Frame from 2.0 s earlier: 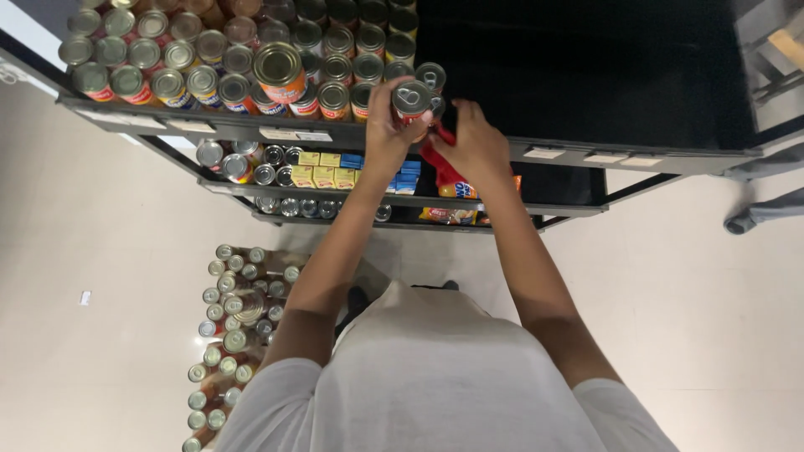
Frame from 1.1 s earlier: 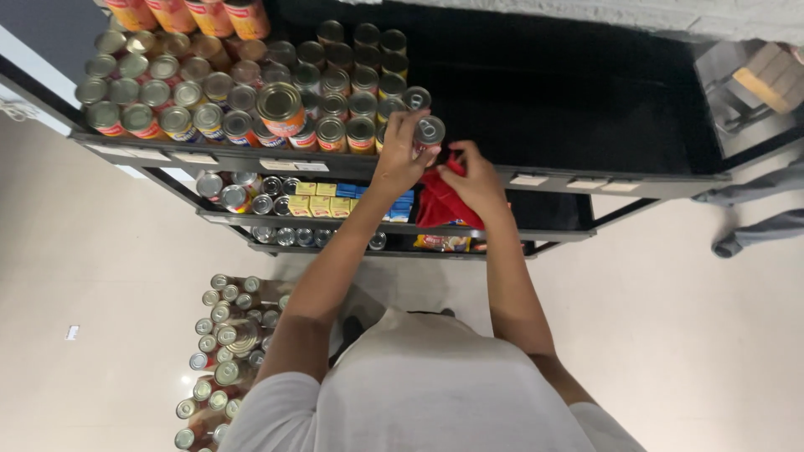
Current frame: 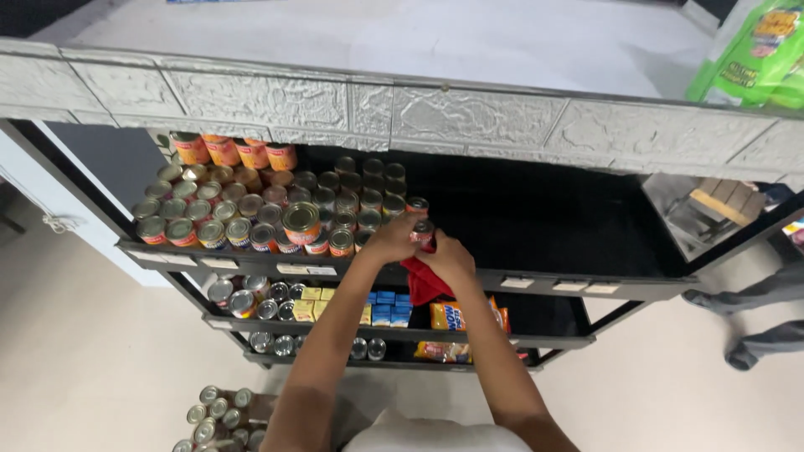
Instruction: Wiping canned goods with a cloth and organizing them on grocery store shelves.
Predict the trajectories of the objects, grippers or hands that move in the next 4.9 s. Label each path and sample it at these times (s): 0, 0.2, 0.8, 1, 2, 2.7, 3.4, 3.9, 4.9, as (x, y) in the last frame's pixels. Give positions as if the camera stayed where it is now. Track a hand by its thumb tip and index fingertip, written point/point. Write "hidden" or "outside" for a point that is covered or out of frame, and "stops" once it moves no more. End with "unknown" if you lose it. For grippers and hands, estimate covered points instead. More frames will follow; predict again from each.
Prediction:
red cloth: (426, 281) (445, 289) (442, 257) (445, 252) (372, 295) (302, 448) outside outside (289, 442)
red-label pull-tab can: (423, 235) (419, 240) (420, 237) (421, 237) (411, 245) stops
left hand: (423, 245)/(424, 219) (419, 247)/(421, 217) (419, 249)/(417, 216) (424, 255)/(420, 218) (359, 303)/(361, 290) outside outside outside (313, 442)/outside
right hand: (412, 251)/(434, 238) (427, 261)/(434, 246) (438, 226)/(415, 204) (433, 216)/(417, 204) (365, 287)/(362, 271) (283, 432)/(289, 421) outside/(213, 437) outside outside/(286, 450)

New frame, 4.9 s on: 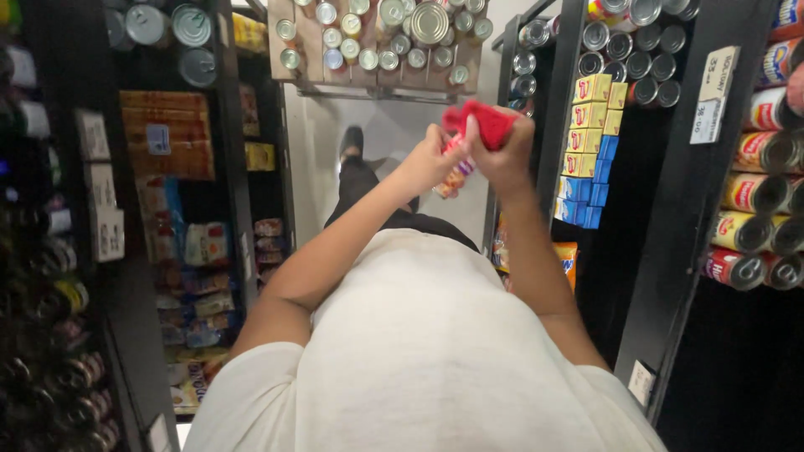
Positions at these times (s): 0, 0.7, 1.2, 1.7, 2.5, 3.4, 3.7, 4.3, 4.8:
red cloth: (484, 124) (439, 174) (348, 199) (402, 184) (613, 256) (618, 252) (652, 278) (664, 296) (661, 292)
red-label pull-tab can: (455, 169) (398, 170) (325, 195) (378, 214) (617, 244) (733, 255) (744, 251) outside (789, 272)
left hand: (479, 151)/(454, 147) (380, 126)/(411, 131) (306, 161)/(346, 151) (385, 174)/(378, 149) (588, 204)/(611, 198) (698, 256)/(701, 216) (687, 271)/(719, 228) (729, 299)/(801, 274) (718, 282)/(783, 262)
right hand: (459, 120)/(475, 121) (415, 199)/(441, 162) (345, 229)/(339, 204) (417, 208)/(412, 146) (591, 274)/(637, 226) (630, 239)/(632, 227) (653, 251)/(668, 254) (703, 279)/(736, 293) (724, 263)/(737, 269)

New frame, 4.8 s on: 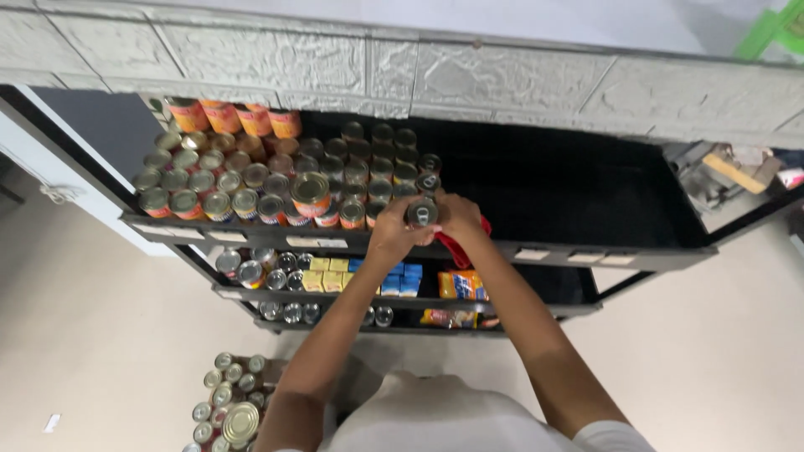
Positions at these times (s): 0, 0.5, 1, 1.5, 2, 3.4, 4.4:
red cloth: (460, 244) (466, 255) (437, 250) (439, 252) (422, 271) (227, 402) (194, 404)
small red can with silver lid: hidden hidden hidden hidden hidden (163, 419) (183, 407)
left hand: (439, 236)/(422, 202) (443, 220)/(421, 194) (436, 221)/(426, 186) (419, 235)/(422, 204) (403, 275)/(398, 246) outside (206, 426)/(194, 397)
right hand: (432, 213)/(437, 200) (447, 230)/(458, 215) (427, 230)/(441, 206) (419, 234)/(441, 211) (414, 250)/(415, 247) (229, 400)/(201, 386) (190, 400)/(180, 389)

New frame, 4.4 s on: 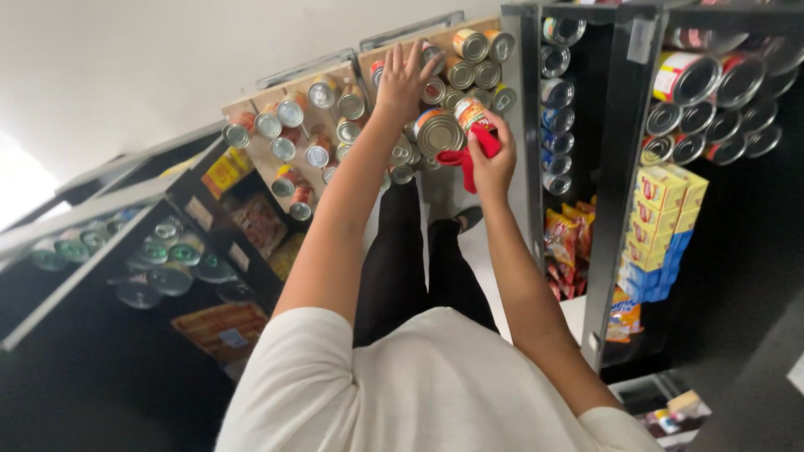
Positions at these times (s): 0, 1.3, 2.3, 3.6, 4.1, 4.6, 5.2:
red cloth: (470, 153) (495, 175) (540, 142) (530, 219) (521, 303) (544, 368) (525, 423)
red-label pull-tab can: (472, 117) (507, 140) (540, 108) (523, 240) (495, 304) (527, 378) (509, 430)
small red can with silver lid: (430, 58) (450, 106) (485, 106) (490, 132) (490, 132) hidden hidden
left hand: (408, 86)/(439, 51) (434, 150)/(453, 99) (482, 125)/(488, 103) (530, 252)/(508, 226) (501, 320)/(489, 293) (518, 394)/(515, 365) (519, 440)/(509, 416)
right hand: (472, 138)/(484, 114) (503, 156)/(518, 137) (539, 126)/(549, 103) (509, 232)/(534, 214) (502, 306)/(516, 299) (526, 370)/(530, 357) (510, 423)/(523, 426)

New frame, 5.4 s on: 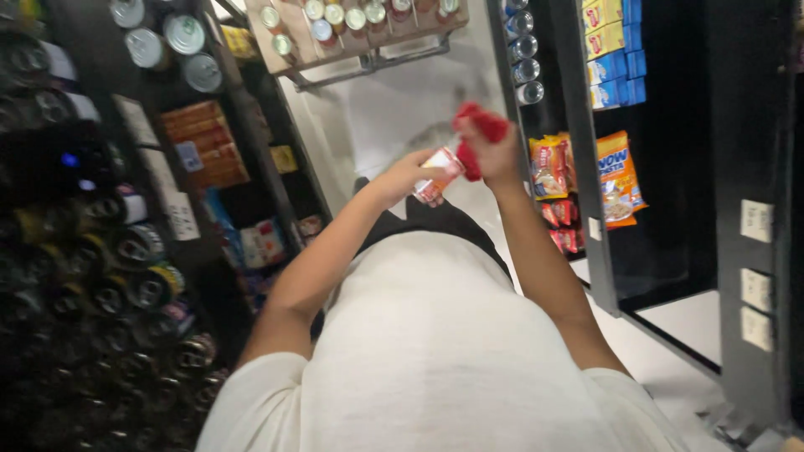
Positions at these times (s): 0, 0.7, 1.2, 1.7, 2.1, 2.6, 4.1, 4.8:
red cloth: (477, 136) (469, 134) (507, 164) (466, 169) (600, 157) (741, 193) (800, 103) (728, 123)
red-label pull-tab can: (438, 175) (428, 143) (451, 198) (456, 138) (547, 176) (650, 208) (785, 38) (738, 73)
left hand: (450, 174)/(449, 160) (428, 124)/(443, 134) (465, 191)/(468, 196) (459, 115)/(475, 131) (563, 145)/(556, 164) (656, 224)/(663, 185) outside/(777, 66) (754, 75)/(721, 85)
right hand: (460, 123)/(467, 130) (462, 125)/(468, 118) (513, 152)/(510, 147) (457, 162)/(459, 143) (594, 147)/(585, 130) (780, 186)/(770, 170) outside (753, 71)/(782, 64)

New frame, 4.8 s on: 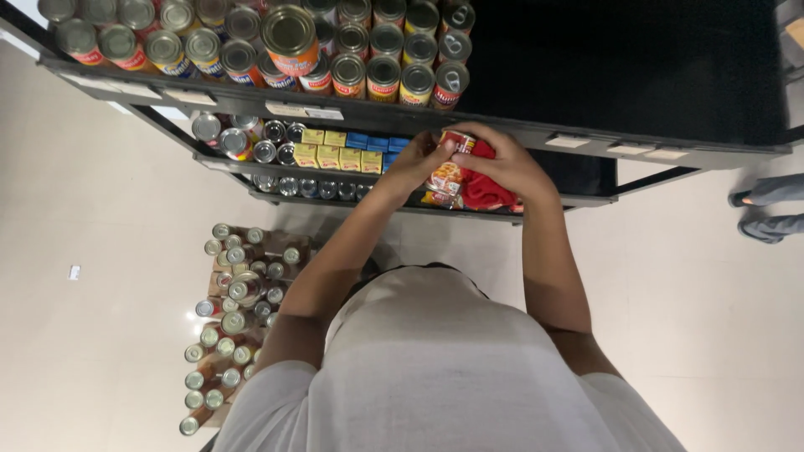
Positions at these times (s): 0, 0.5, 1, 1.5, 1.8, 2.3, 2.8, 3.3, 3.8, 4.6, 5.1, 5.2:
red cloth: (485, 182) (484, 134) (482, 129) (492, 118) (490, 122) (488, 117) (460, 129) (430, 93) (435, 98) (378, 170) (352, 295) (341, 297)
red-label pull-tab can: (454, 48) (454, 48) (453, 45) (452, 35) (453, 34) (453, 26) (452, 41) (452, 41) (452, 41) (452, 41) hidden hidden
red-label pull-tab can: (450, 84) hidden hidden hidden hidden hidden (449, 51) hidden hidden (453, 81) hidden hidden
red-label pull-tab can: (448, 163) (469, 106) (467, 94) (467, 81) (463, 82) (464, 79) (446, 83) (448, 89) stops
red-label pull-tab can: (459, 18) (459, 18) (459, 18) (459, 18) (459, 18) (459, 18) (459, 18) (459, 18) outside (455, 28) hidden hidden
left hand: (453, 144)/(449, 146) (444, 90)/(460, 67) (448, 71)/(459, 54) (437, 88)/(449, 60) (440, 86)/(442, 69) (446, 75)/(445, 54) (425, 75)/(448, 49) (454, 89)/(427, 63) (458, 109)/(457, 70) (407, 164)/(381, 140) (337, 284)/(335, 282) (325, 295)/(329, 299)
right hand: (452, 163)/(454, 134) (463, 122)/(480, 80) (456, 110)/(473, 67) (463, 99)/(468, 53) (461, 99)/(463, 53) (466, 94)/(465, 46) (438, 106)/(460, 66) (474, 44)/(454, 46) (451, 4)/outside (399, 188)/(388, 159) (332, 290)/(332, 273) (321, 296)/(321, 279)

